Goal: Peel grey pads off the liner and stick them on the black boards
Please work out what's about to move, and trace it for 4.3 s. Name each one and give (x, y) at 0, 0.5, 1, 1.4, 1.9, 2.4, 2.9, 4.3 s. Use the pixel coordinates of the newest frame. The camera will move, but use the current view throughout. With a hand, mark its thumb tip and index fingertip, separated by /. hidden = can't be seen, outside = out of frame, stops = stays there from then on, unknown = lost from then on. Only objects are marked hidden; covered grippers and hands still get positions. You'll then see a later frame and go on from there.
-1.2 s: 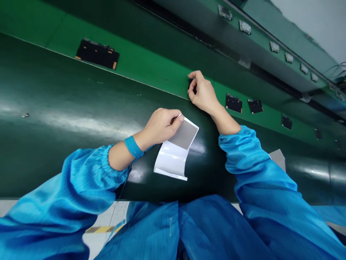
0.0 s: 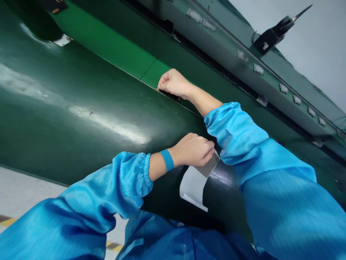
white liner sheet with grey pads: (197, 178) (198, 179) (197, 177) (199, 177) (201, 157) (204, 157) (203, 159) (197, 179)
left hand: (213, 151)/(205, 155) (211, 150)/(204, 155) (212, 150)/(204, 154) (212, 150)/(204, 154) (208, 130)/(198, 138) (209, 133)/(201, 137) (208, 134)/(202, 138) (206, 160)/(202, 159)
right hand: (157, 90)/(162, 89) (170, 90)/(173, 89) (176, 97)/(177, 96) (180, 99)/(182, 100) (198, 109)/(204, 113) (211, 131)/(209, 133) (214, 130)/(215, 130) (127, 58)/(127, 49)

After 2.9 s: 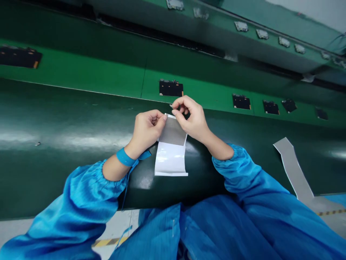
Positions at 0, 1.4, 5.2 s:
white liner sheet with grey pads: (171, 144) (178, 164) (202, 143)
left hand: (168, 118)/(164, 125) (183, 143)/(178, 144) (203, 117)/(190, 123)
right hand: (174, 112)/(173, 111) (54, 70)/(45, 59) unknown

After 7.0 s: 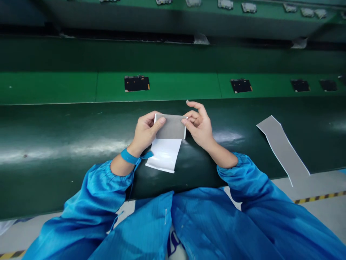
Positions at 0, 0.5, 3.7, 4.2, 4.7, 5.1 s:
white liner sheet with grey pads: (167, 142) (177, 130) (174, 137) (171, 140) stops
small grey pad: (187, 101) (202, 95) (179, 100) (179, 102) stops
left hand: (169, 120)/(165, 124) (175, 128)/(175, 133) unknown
right hand: (180, 120)/(187, 105) (196, 110)/(201, 99) (169, 123)/(177, 101) (175, 119)/(177, 102) stops

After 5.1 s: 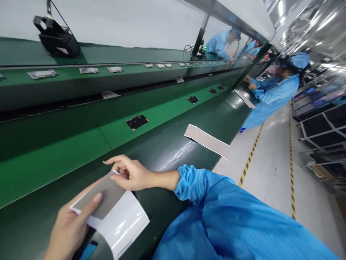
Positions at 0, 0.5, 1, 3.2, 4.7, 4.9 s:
white liner sheet with grey pads: (112, 210) (113, 210) (114, 211) (88, 238) (97, 236) (98, 235)
left hand: (108, 197)/(104, 181) (108, 198)/(105, 181) (107, 194)/(107, 181) (97, 195)/(97, 197) (101, 191)/(103, 192) (102, 190)/(103, 192)
right hand: (108, 180)/(105, 162) (108, 180)/(105, 162) (109, 181)/(107, 162) (76, 220)/(80, 215) (121, 180)/(105, 172) (111, 184)/(108, 166)

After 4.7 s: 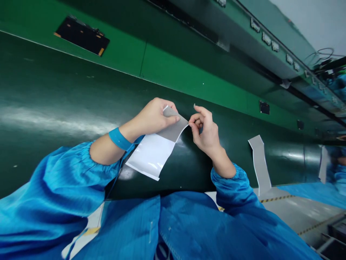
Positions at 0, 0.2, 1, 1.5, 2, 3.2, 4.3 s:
white liner sheet with grey pads: (157, 144) (158, 145) (152, 169) (151, 172) (153, 170) (155, 168) (152, 170)
small grey pad: (195, 105) (198, 104) (106, 13) (103, 24) (116, 32) hidden hidden
left hand: (180, 119)/(176, 120) (180, 119)/(176, 120) (179, 142)/(172, 144) (180, 143)/(176, 144) (179, 143)/(176, 143) (178, 142)/(175, 142) (178, 143)/(174, 145)
right hand: (191, 124)/(193, 109) (189, 121)/(195, 106) (113, 50)/(105, 21) (106, 55)/(97, 24) (121, 60)/(115, 40) (149, 71)/(140, 51) (156, 51)/(166, 30)

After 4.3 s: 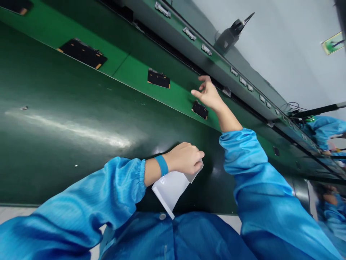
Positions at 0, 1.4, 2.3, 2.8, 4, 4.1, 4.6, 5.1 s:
white liner sheet with grey pads: (174, 185) (175, 186) (178, 152) (181, 151) (180, 152) (179, 152) (172, 160) (172, 160)
left hand: (198, 162)/(194, 163) (199, 163)/(195, 163) (194, 128)/(185, 132) (193, 130)/(185, 132) (193, 130)/(185, 133) (193, 131)/(186, 134) (190, 137)/(185, 140) (190, 136)/(185, 139)
right hand: (188, 92)/(195, 81) (174, 96)/(172, 95) (197, 130)/(194, 131) (200, 131)/(201, 133) (199, 130)/(201, 124) (199, 124)/(201, 118) (166, 98)/(164, 90) (183, 86)/(179, 79)

